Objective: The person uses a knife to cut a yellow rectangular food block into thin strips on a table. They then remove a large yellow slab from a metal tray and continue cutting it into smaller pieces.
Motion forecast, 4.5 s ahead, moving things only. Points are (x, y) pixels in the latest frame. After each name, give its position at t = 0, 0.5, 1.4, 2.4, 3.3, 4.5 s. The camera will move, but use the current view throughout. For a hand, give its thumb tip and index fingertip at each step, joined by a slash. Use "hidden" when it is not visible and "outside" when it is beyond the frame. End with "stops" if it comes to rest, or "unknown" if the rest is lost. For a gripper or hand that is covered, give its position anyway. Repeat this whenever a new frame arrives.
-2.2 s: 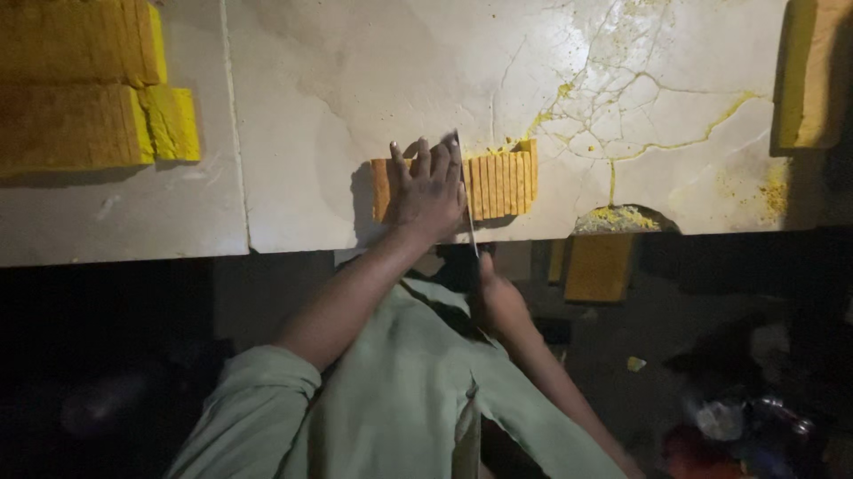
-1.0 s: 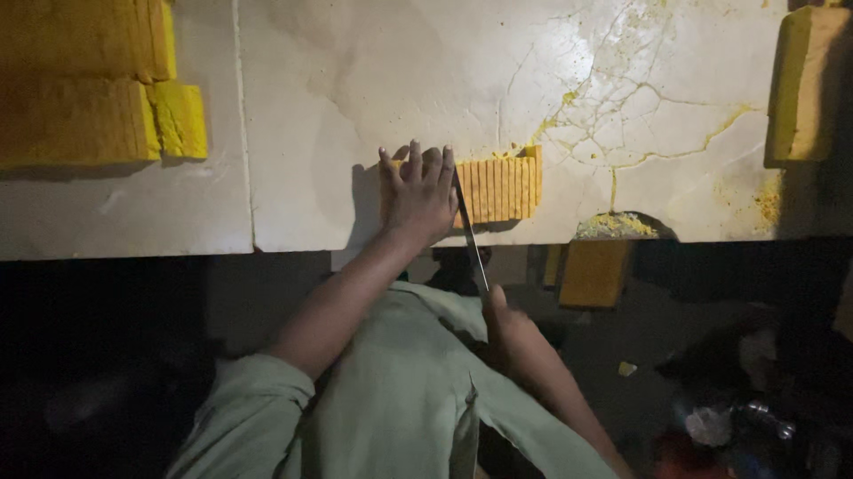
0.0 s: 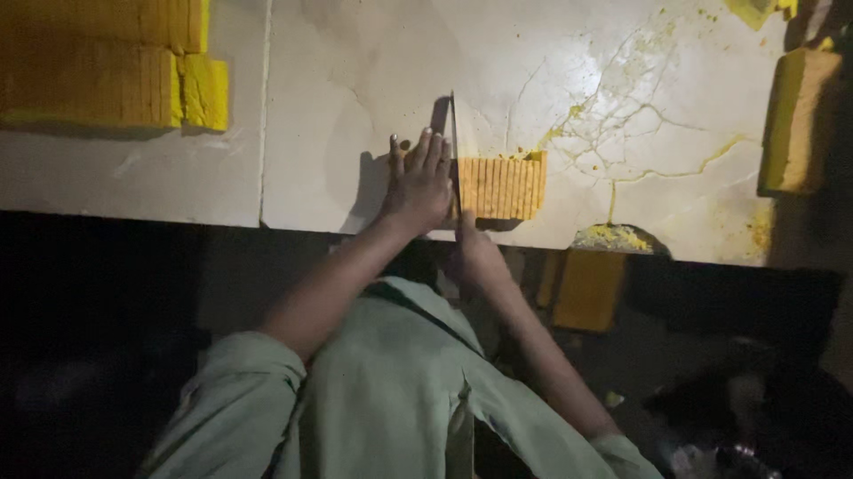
long knife: (456, 170) (467, 236) (455, 170) (438, 155) (444, 230) (422, 155)
left hand: (452, 184)/(444, 140) (455, 179)/(451, 141) (447, 182)/(442, 135) (430, 169)/(427, 123) (425, 170)/(423, 127) (415, 162)/(410, 116)
right hand: (436, 237)/(462, 226) (465, 304)/(477, 266) (450, 253)/(465, 221) (441, 233)/(453, 227) (450, 290)/(461, 296) (422, 223)/(433, 226)

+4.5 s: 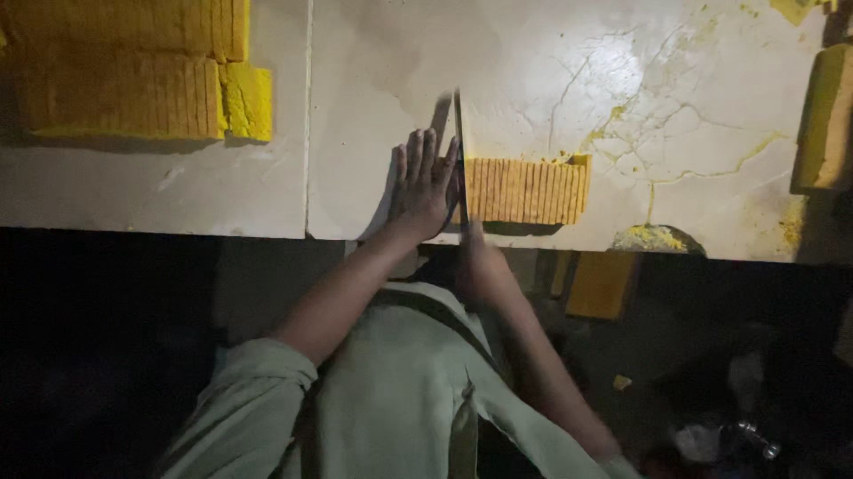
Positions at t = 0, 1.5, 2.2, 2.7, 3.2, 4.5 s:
long knife: (462, 170) (446, 144) (449, 246) (482, 140) (604, 130) (308, 72)
yellow cake loaf: (509, 190) (509, 190) (509, 190) (495, 187) (488, 183) (172, 166)
left hand: (456, 179)/(455, 133) (438, 178)/(428, 134) (435, 185)/(435, 141) (412, 171)/(408, 143) (411, 213)/(406, 167) (78, 171)/outside
right hand: (467, 240)/(472, 241) (420, 242)/(444, 211) (446, 345)/(463, 312) (454, 247)/(479, 220) (585, 215)/(597, 201) (306, 153)/(320, 133)

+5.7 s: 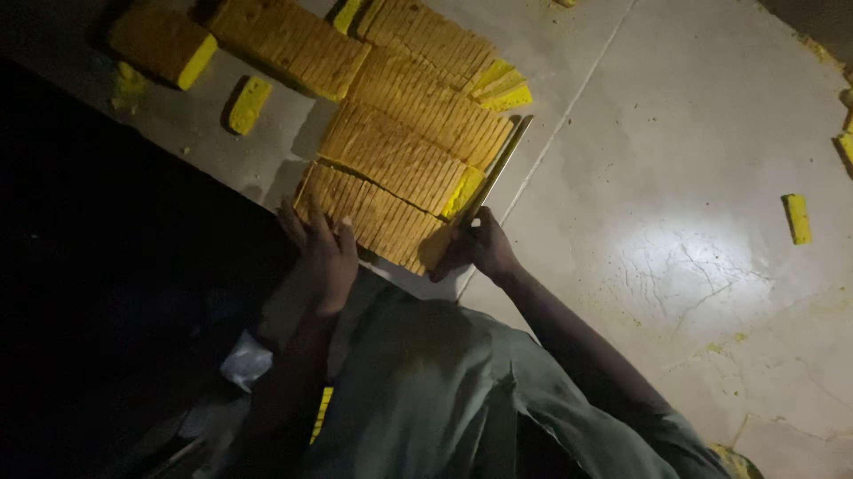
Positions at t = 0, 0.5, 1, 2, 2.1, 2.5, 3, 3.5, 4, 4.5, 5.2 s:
long knife: (498, 170) (496, 146) (464, 54) (717, 302) (777, 333) (685, 449) outside outside (789, 472) (704, 444) (713, 298)
yellow cake loaf: (373, 220) (366, 204) (331, 103) (358, 124) stops
yellow cake loaf: outside outside outside outside outside outside outside outside (770, 357) (627, 314) (652, 329)
sliced yellow cake loaf: (396, 160) (387, 148) (363, 57) (357, 45) (357, 45) (357, 45) (357, 45) (357, 45) (357, 45) (357, 45) hidden
sliced yellow cake loaf: (429, 106) (428, 99) (399, 5) (405, 13) (405, 13) (405, 13) (405, 13) (405, 13) (405, 13) (405, 13) hidden
sliced yellow cake loaf: (433, 44) (435, 44) outside outside outside hidden hidden hidden hidden hidden hidden
left hand: (348, 220)/(310, 192) (339, 190)/(291, 173) (304, 82)/(254, 57) (435, 261)/(428, 223) (447, 279)/(440, 238) (650, 453)/(679, 425) outside outside (772, 387)/(813, 338) (620, 335)/(612, 294) (605, 368)/(639, 349)
right hand: (458, 234)/(467, 218) (452, 212)/(465, 185) (408, 111)/(433, 89) (724, 363)/(717, 367) (745, 387)/(748, 384) outside outside outside outside outside (662, 352)/(685, 343)

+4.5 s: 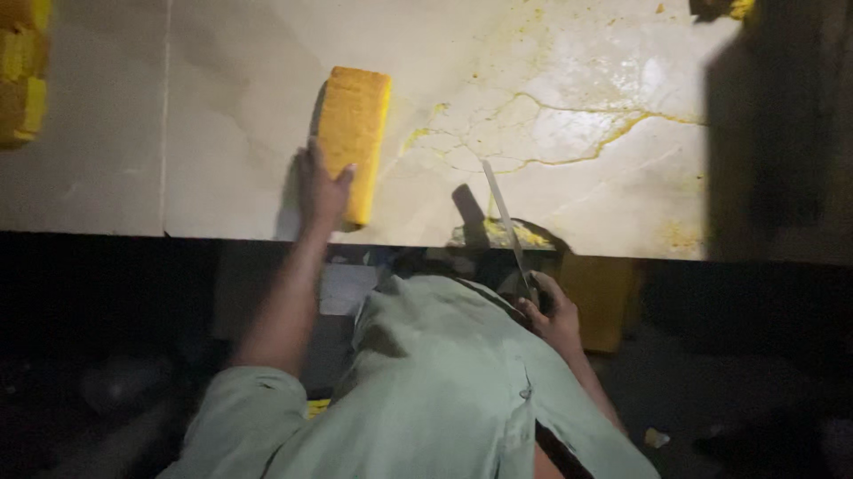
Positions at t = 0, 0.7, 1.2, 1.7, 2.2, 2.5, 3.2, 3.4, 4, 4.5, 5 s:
long knife: (508, 229) (414, 82) (410, 129) (412, 222) (452, 167) (354, 250) (525, 122) (475, 173) (443, 189) (450, 270) (482, 219)
yellow cake loaf: (350, 146) (383, 148) (374, 137) (375, 136) (382, 128) (343, 21) (351, 123) (370, 197) (355, 204) stops
left hand: (357, 169)/(311, 135) (363, 208)/(370, 171) (380, 206)/(377, 158) (379, 204)/(374, 156) (382, 210)/(401, 190) (324, 100)/(330, 66) (387, 151)/(394, 75) (401, 228)/(419, 161) (422, 209)/(420, 168) (427, 212)/(424, 170) (439, 244)/(440, 218)
right hand: (522, 300)/(533, 274) (405, 162)/(419, 141) (406, 201)/(418, 190) (413, 302)/(425, 274) (433, 241)/(446, 232) (411, 294)/(418, 268) (512, 193)/(526, 188) (468, 253)/(482, 236) (446, 257)/(456, 256) (451, 324)/(456, 342) (456, 308)/(475, 284)

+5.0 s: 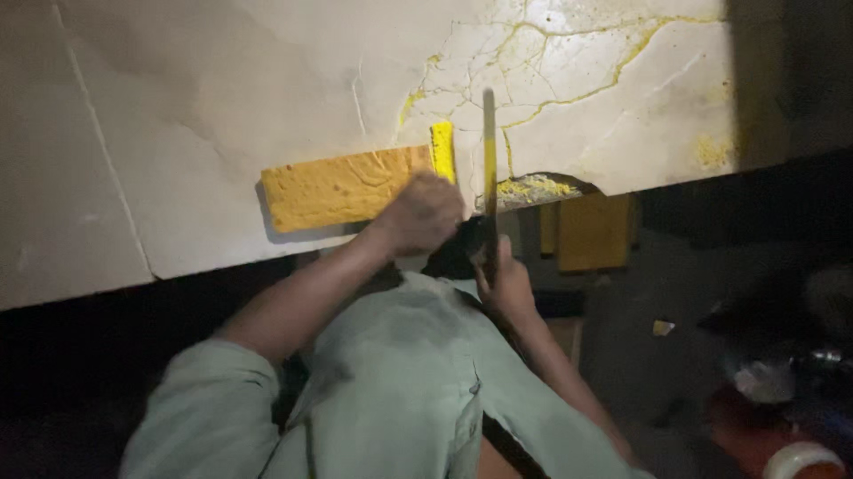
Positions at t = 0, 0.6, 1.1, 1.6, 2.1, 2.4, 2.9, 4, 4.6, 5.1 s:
long knife: (489, 170) (430, 135) (463, 217) (422, 119) (431, 143) (417, 135) (425, 133) (441, 219) (406, 162) (391, 114)
yellow cake end slice: (443, 152) outside stops
left hand: (451, 209)/(445, 181) (417, 166)/(405, 125) (427, 171)/(412, 133) (421, 164)/(409, 121) (419, 169)/(402, 124) (415, 169)/(401, 127) (412, 167)/(397, 123) (403, 174)/(390, 130) (398, 171)/(384, 128) (393, 164)/(377, 120)
right hand: (481, 269)/(496, 242) (456, 228)/(464, 201) (485, 285)/(488, 278) (438, 222)/(448, 182) (453, 235)/(457, 200) (423, 237)/(441, 202) (448, 211)/(457, 193) (461, 306)/(467, 253) (422, 247)/(432, 210) (405, 222)/(421, 184)

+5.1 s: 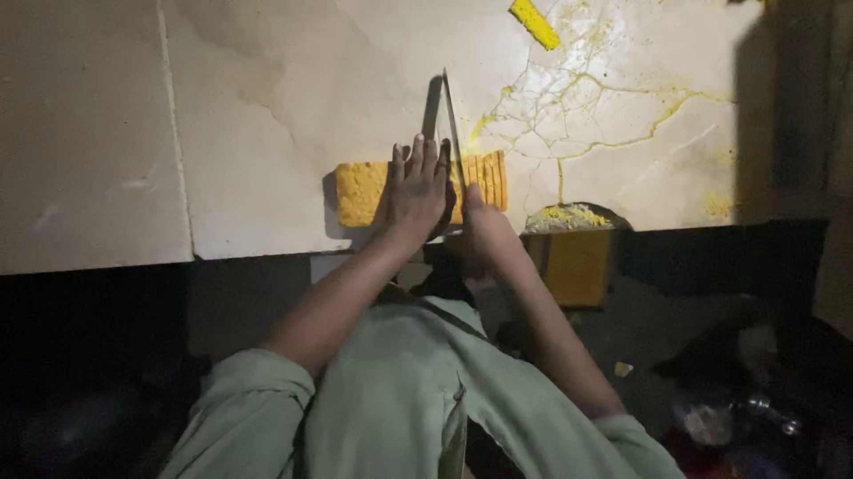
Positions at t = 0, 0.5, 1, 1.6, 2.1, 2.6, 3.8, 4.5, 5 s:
long knife: (454, 136) (455, 189) (467, 235) (453, 212) (432, 132) (434, 169) (435, 216) (427, 207) (416, 202)
left hand: (448, 182)/(442, 140) (450, 190)/(441, 146) (445, 191)/(436, 149) (438, 190)/(429, 145) (432, 181)/(426, 138) (429, 186)/(419, 143) (421, 190)/(409, 147) (414, 191)/(400, 145) (403, 184)/(393, 143)
right hand: (451, 238)/(470, 204) (469, 277)/(476, 238) (478, 310)/(493, 304) (459, 304)/(474, 252) (438, 233)/(452, 203) (437, 270)/(456, 228) (450, 276)/(451, 297) (440, 293)/(447, 258) (433, 275)/(442, 240)

